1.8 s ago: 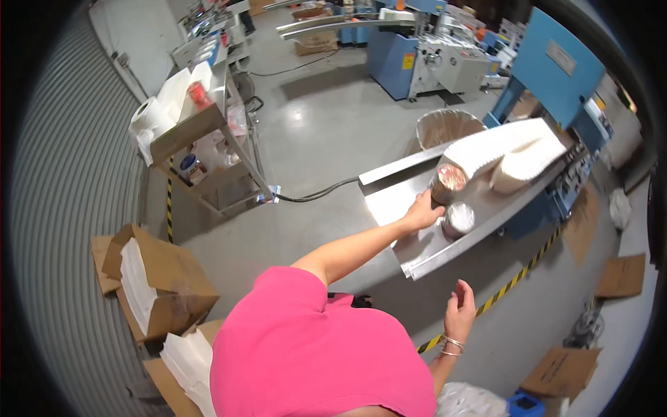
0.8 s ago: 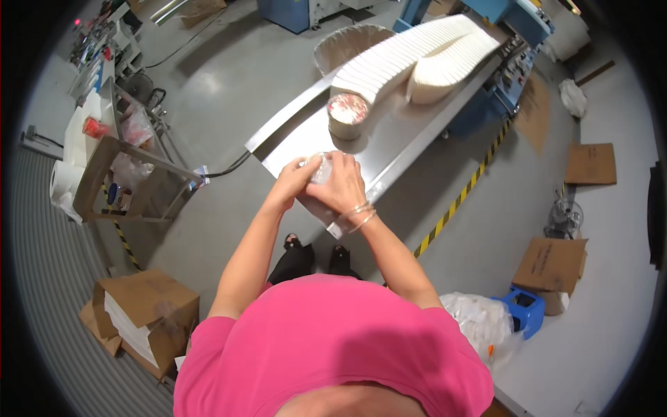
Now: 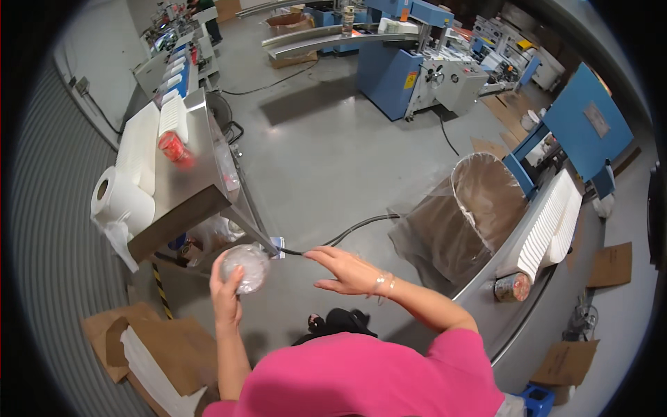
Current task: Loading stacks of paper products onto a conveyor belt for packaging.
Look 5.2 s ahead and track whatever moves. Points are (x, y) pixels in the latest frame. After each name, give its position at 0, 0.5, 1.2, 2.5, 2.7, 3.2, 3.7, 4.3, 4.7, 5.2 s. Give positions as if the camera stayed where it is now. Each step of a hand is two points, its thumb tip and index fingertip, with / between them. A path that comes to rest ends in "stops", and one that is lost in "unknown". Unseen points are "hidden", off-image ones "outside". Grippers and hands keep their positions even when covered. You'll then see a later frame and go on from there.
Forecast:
patterned cylindrical weight: (512, 288) (512, 288) (512, 288) (512, 288) (512, 288) (512, 288) (491, 286) (500, 289) stops
silver cylindrical weight: (245, 269) (149, 216) (180, 186) (165, 172) (177, 157) (184, 151) stops
red cylindrical weight: (175, 149) (175, 149) (173, 151) (240, 152) (343, 195) (476, 351) (529, 332) (528, 291) stops
left hand: (240, 269)/(231, 251) (134, 216)/(136, 212) (175, 177)/(173, 174) (170, 157)/(171, 158) (175, 135)/(165, 137) (428, 254)/(430, 242) (487, 297)/(509, 286) (513, 310)/(520, 282) (513, 296)/(513, 280) (513, 298)/(512, 286)
right hand: (319, 285)/(308, 254) (215, 150)/(215, 141) (173, 160)/(181, 139) (244, 168)/(265, 149) (330, 208)/(373, 195) (460, 352)/(488, 353) (512, 332)/(535, 332) (530, 256)/(542, 240) (519, 259)/(524, 246) (525, 259)/(527, 252)

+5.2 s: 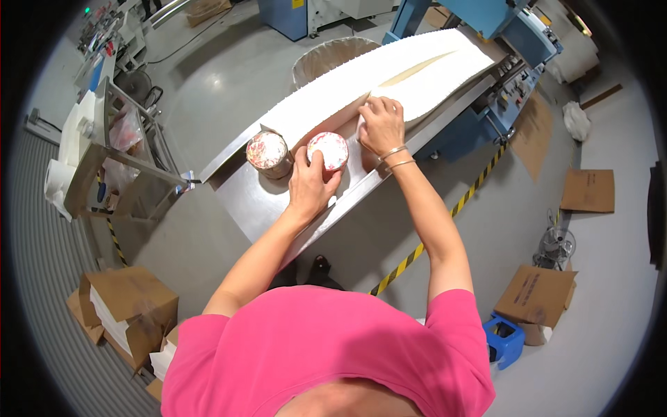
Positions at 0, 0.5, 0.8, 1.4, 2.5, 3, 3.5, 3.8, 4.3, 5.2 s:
red cylindrical weight: (327, 153) (366, 134) (368, 128) (224, 109) hidden hidden hidden hidden hidden hidden
small white napkin stack: hidden hidden hidden hidden hidden (89, 102) (90, 99) (97, 100) (89, 85) (85, 63)
left hand: (337, 174)/(320, 154) (376, 153)/(362, 131) (375, 152)/(363, 123) (136, 153)/(127, 142) (82, 142)/(87, 147) (90, 126)/(93, 140) (94, 100)/(92, 102) (94, 99)/(88, 104) (95, 99)/(90, 103) (97, 93)/(91, 100)
right hand: (364, 124)/(362, 113) (394, 136)/(386, 122) (400, 132)/(396, 114) (218, 92)/(218, 56) (98, 86)/(100, 89) (92, 102)/(94, 107) (91, 108)/(86, 115) (101, 106)/(100, 111) (89, 94)/(86, 91) (93, 101)/(96, 109)

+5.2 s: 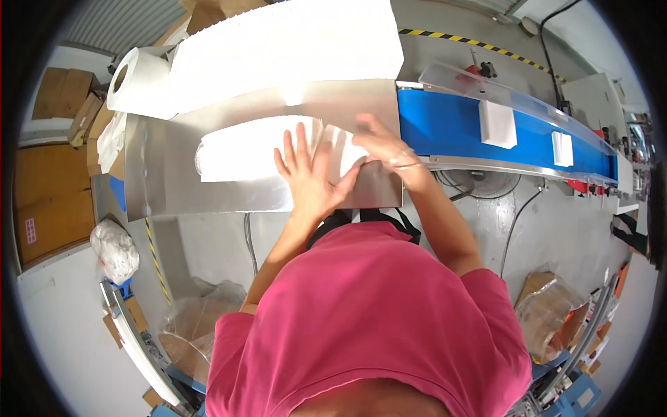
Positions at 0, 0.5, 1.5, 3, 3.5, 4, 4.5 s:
short row of white napkins: (261, 149) (253, 149) (247, 150) (228, 153) (233, 153) (226, 152) (220, 154)
small white napkin stack: (344, 151) (480, 119) (480, 119) hidden hidden hidden hidden
small white napkin stack: hidden (334, 148) (522, 129) (522, 129) hidden hidden hidden
small white napkin stack: hidden hidden (424, 108) (570, 146) (570, 146) (570, 146) hidden
small white napkin stack: hidden hidden hidden (284, 144) (427, 106) (471, 115) (471, 115)
small white napkin stack: hidden hidden hidden hidden hidden (311, 147) (456, 114)
left hand: (347, 166)/(329, 142) (327, 168)/(329, 152) (290, 160)/(284, 141) (280, 168)/(278, 153) (255, 163)/(249, 144) (263, 161)/(249, 150) (265, 171)/(265, 157)
right hand: (356, 133)/(359, 126) (336, 135)/(351, 128) (456, 113)/(472, 103) (322, 120)/(340, 118) (441, 112)/(453, 103) (330, 135)/(334, 121) (313, 121)/(328, 126)

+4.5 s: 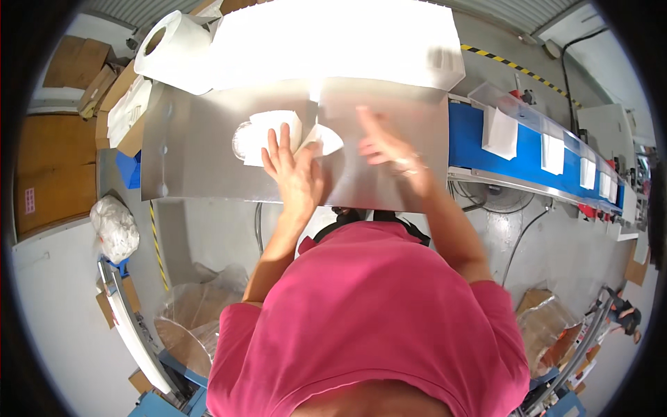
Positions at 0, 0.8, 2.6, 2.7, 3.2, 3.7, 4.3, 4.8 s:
long row of white napkins: hidden hidden (136, 335) (136, 335) (136, 335) (136, 335) (142, 327) (140, 320)
small white napkin stack: (323, 141) (554, 155) hidden hidden hidden hidden hidden hidden
left hand: (311, 161)/(315, 146) (291, 159)/(295, 142) (175, 239)/(154, 243) (168, 250)/(149, 255) (125, 280)/(129, 276) (119, 288)/(121, 282) (127, 296)/(132, 292) (125, 293)/(136, 291)
right hand: (365, 117)/(375, 125) (359, 110)/(368, 122) (342, 76)/(361, 40) (316, 80)/(319, 47) (114, 234)/(104, 226) (117, 278)/(111, 283) (110, 274)/(117, 291) (111, 291)/(117, 306)

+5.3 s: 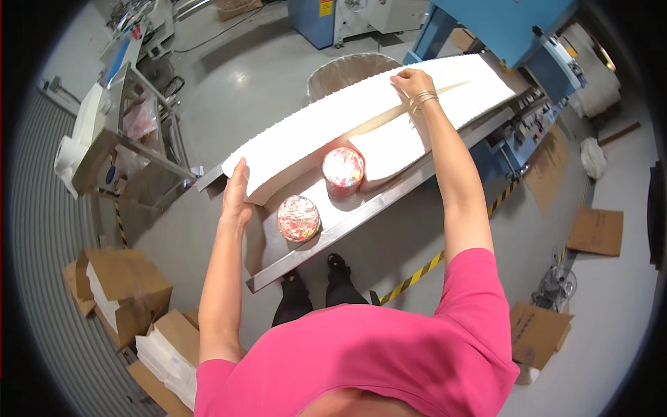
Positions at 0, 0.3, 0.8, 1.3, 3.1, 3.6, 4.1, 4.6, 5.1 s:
long row of white napkins: (313, 127) (317, 128) (315, 133) (265, 161) (155, 75) (136, 61) (112, 82) stops
left hand: (238, 161)/(245, 160) (243, 163)/(249, 161) (248, 160)/(248, 164) (211, 193)/(213, 193) (115, 104)/(113, 102) (119, 77)/(114, 82) (109, 100)/(108, 113) (103, 110)/(101, 121) (121, 70)/(113, 74)
right hand: (396, 79)/(398, 77) (398, 82)/(398, 81) (388, 90)/(394, 91) (330, 115)/(348, 118) (164, 39)/(173, 26) (145, 33)/(150, 28) (119, 68)/(123, 70) (119, 71)/(122, 74) (119, 77)/(115, 81)

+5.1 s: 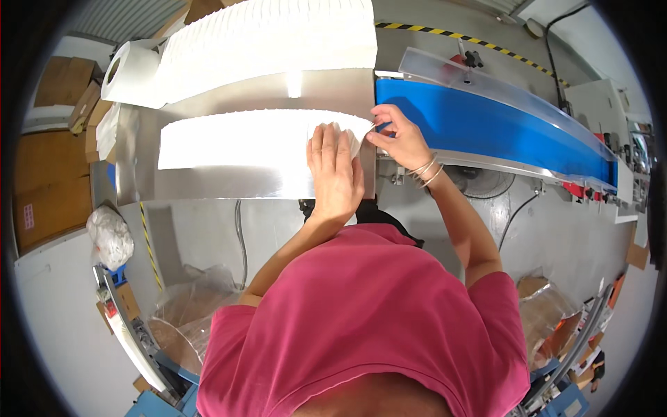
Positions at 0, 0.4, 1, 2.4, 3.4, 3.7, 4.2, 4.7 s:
long row of white napkins: (261, 140) (260, 138) (260, 140) (246, 138) (238, 136) (236, 139) (234, 138) (227, 139)
small white napkin stack: (362, 133) (367, 133) (435, 111) (580, 155) hidden hidden hidden hidden
small white napkin stack: hidden hidden hidden (430, 107) (565, 137) stops
small white napkin stack: hidden hidden hidden hidden (331, 134) (426, 107) (496, 119) (496, 119)
small white napkin stack: hidden hidden hidden hidden hidden hidden (354, 130) (470, 113)
left hand: (352, 162)/(346, 133) (346, 164)/(356, 142) (345, 155)/(335, 134) (330, 152)/(325, 131) (331, 156)/(328, 135) (306, 151)/(302, 130) (307, 151)/(298, 129) (315, 156)/(308, 139)
right hand: (371, 134)/(375, 113) (378, 132)/(374, 119) (455, 125)/(455, 109) (446, 119)/(455, 105) (342, 123)/(357, 111) (441, 117)/(452, 107) (380, 121)/(387, 105) (336, 121)/(346, 113)

